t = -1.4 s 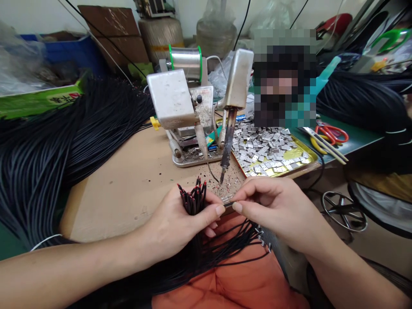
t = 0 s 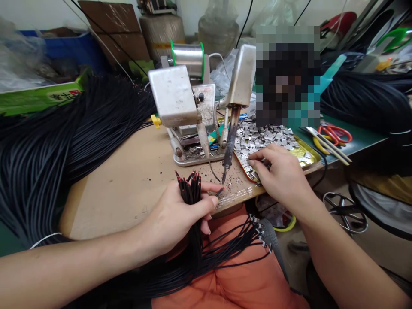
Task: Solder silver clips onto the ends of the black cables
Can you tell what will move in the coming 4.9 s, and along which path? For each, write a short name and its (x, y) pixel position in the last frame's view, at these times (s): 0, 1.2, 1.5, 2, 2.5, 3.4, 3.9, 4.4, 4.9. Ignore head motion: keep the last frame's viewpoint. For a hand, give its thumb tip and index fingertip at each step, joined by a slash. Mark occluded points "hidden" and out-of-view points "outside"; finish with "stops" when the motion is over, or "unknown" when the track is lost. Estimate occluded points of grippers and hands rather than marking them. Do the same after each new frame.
bundle of black cables: (191, 191) (189, 187) (188, 185) (187, 185) (188, 185) (188, 185) (187, 186) (191, 190) (204, 206)
left hand: (221, 198)/(222, 190) (217, 191)/(219, 187) (217, 191)/(218, 187) (217, 191)/(218, 187) (218, 191)/(219, 187) (219, 191)/(219, 187) (219, 193)/(220, 187) (225, 197)/(224, 193) (242, 219)/(239, 224)
right hand: (255, 161)/(250, 161) (224, 185)/(232, 179) (225, 183)/(230, 177) (225, 182)/(230, 177) (221, 187)/(230, 178) (224, 186)/(228, 182) (224, 187)/(228, 183) (226, 194)/(230, 190) (252, 208)/(238, 205)

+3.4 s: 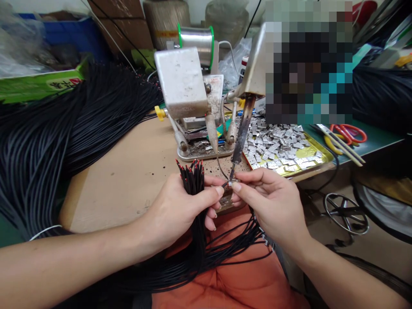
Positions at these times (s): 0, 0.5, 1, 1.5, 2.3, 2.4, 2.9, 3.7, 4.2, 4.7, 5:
bundle of black cables: (193, 181) (193, 182) (197, 186) (210, 204) (202, 200) (202, 201) (203, 201) (193, 187) (194, 185) (192, 181) (192, 181)
small silver clip: hidden hidden hidden hidden hidden hidden hidden (266, 149) (235, 178) stops
left hand: (227, 189)/(227, 184) (227, 190)/(227, 184) (233, 195)/(231, 190) (253, 220)/(247, 224) (244, 205)/(234, 208) (245, 206)/(234, 210) (246, 212)/(234, 215) (227, 193)/(227, 185) (227, 187)/(227, 186) stops
right hand: (232, 184)/(236, 180) (233, 184)/(237, 181) (234, 192)/(238, 188) (262, 208)/(247, 204) (246, 197)/(242, 200) (248, 198)/(245, 202) (244, 205)/(243, 205) (270, 154)/(262, 152) (234, 180)/(235, 172) stops

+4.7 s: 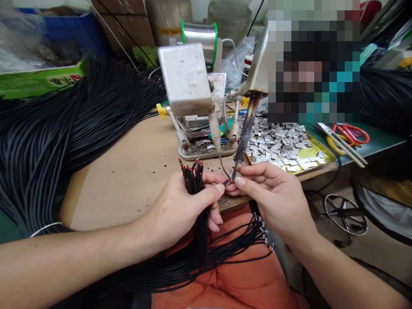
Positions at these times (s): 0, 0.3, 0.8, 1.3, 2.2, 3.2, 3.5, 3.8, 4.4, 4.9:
bundle of black cables: (194, 180) (194, 180) (194, 180) (195, 182) (196, 183) (202, 192) (214, 207) (217, 212) (206, 203) (203, 201)
small silver clip: (237, 176) (237, 175) (237, 176) (235, 180) (235, 182) (243, 196) hidden hidden hidden hidden
left hand: (229, 185)/(228, 184) (228, 185)/(229, 184) (229, 185)/(228, 184) (232, 188)/(229, 185) (234, 190)/(231, 186) (245, 201)/(238, 195) (259, 231)/(250, 213) (262, 237)/(250, 225) (250, 221)/(241, 220) (244, 212)/(240, 212)
right hand: (237, 181)/(241, 174) (237, 180)/(240, 173) (237, 181)/(240, 174) (237, 183)/(242, 178) (236, 186)/(242, 181) (250, 201)/(254, 195) unknown

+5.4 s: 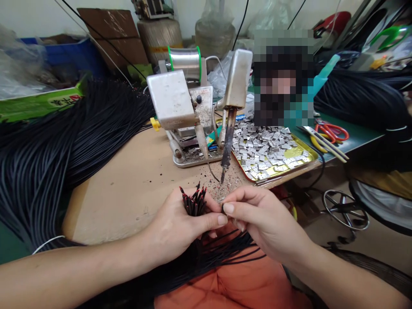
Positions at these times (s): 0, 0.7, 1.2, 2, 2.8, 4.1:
bundle of black cables: (195, 204) (190, 193) (189, 192) (188, 187) (187, 185) (189, 187)
small silver clip: hidden hidden (250, 168) (225, 181) (225, 181) (223, 186)
left hand: (231, 217)/(223, 220) (220, 199)/(221, 192) (219, 196)/(220, 190) (217, 187)/(218, 189) (217, 186)/(219, 189) (221, 191)/(218, 189)
right hand: (223, 206)/(225, 210) (252, 165)/(248, 170) (257, 166)/(255, 167) (224, 185)/(230, 179) (225, 183)/(229, 178) (224, 188)/(231, 184)

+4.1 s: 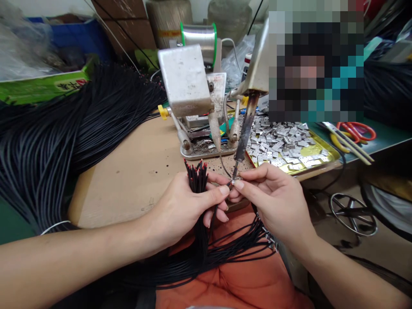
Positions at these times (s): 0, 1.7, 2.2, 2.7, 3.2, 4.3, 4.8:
bundle of black cables: (198, 180) (210, 200) (216, 213) (210, 222) (208, 207) (197, 180) (196, 174)
small silver clip: hidden hidden hidden hidden hidden (268, 166) (240, 175)
left hand: (233, 187)/(229, 184) (254, 225)/(245, 203) (249, 238)/(245, 213) (250, 224)/(246, 240) (250, 214)/(240, 222) (233, 188)/(228, 182) (231, 184)/(227, 179)

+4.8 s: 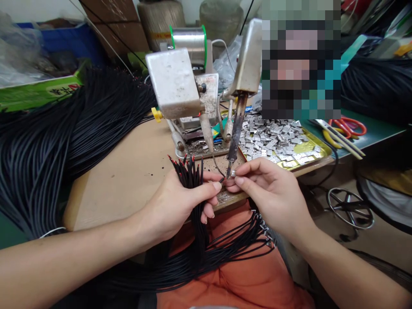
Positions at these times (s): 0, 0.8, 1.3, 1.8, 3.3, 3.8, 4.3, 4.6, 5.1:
bundle of black cables: (190, 175) (189, 175) (190, 176) (191, 177) (191, 180) (198, 195) (204, 203) (209, 216) (198, 199)
small silver clip: (233, 174) (231, 175) (231, 175) (231, 178) (229, 182) (242, 197) hidden hidden hidden
left hand: (224, 184)/(221, 178) (224, 185)/(219, 180) (225, 185)/(221, 179) (224, 187)/(222, 181) (225, 188)/(223, 184) (236, 201)/(231, 206) (249, 218)/(243, 219) (253, 236)/(247, 242) (241, 212)/(238, 211)
right hand: (233, 176)/(241, 173) (231, 177)/(237, 172) (232, 178)/(237, 172) (228, 183)/(237, 175) (228, 183)/(238, 179) (230, 205)/(229, 198) (260, 215)/(260, 211) (230, 210)/(231, 214) (236, 208)/(245, 205)

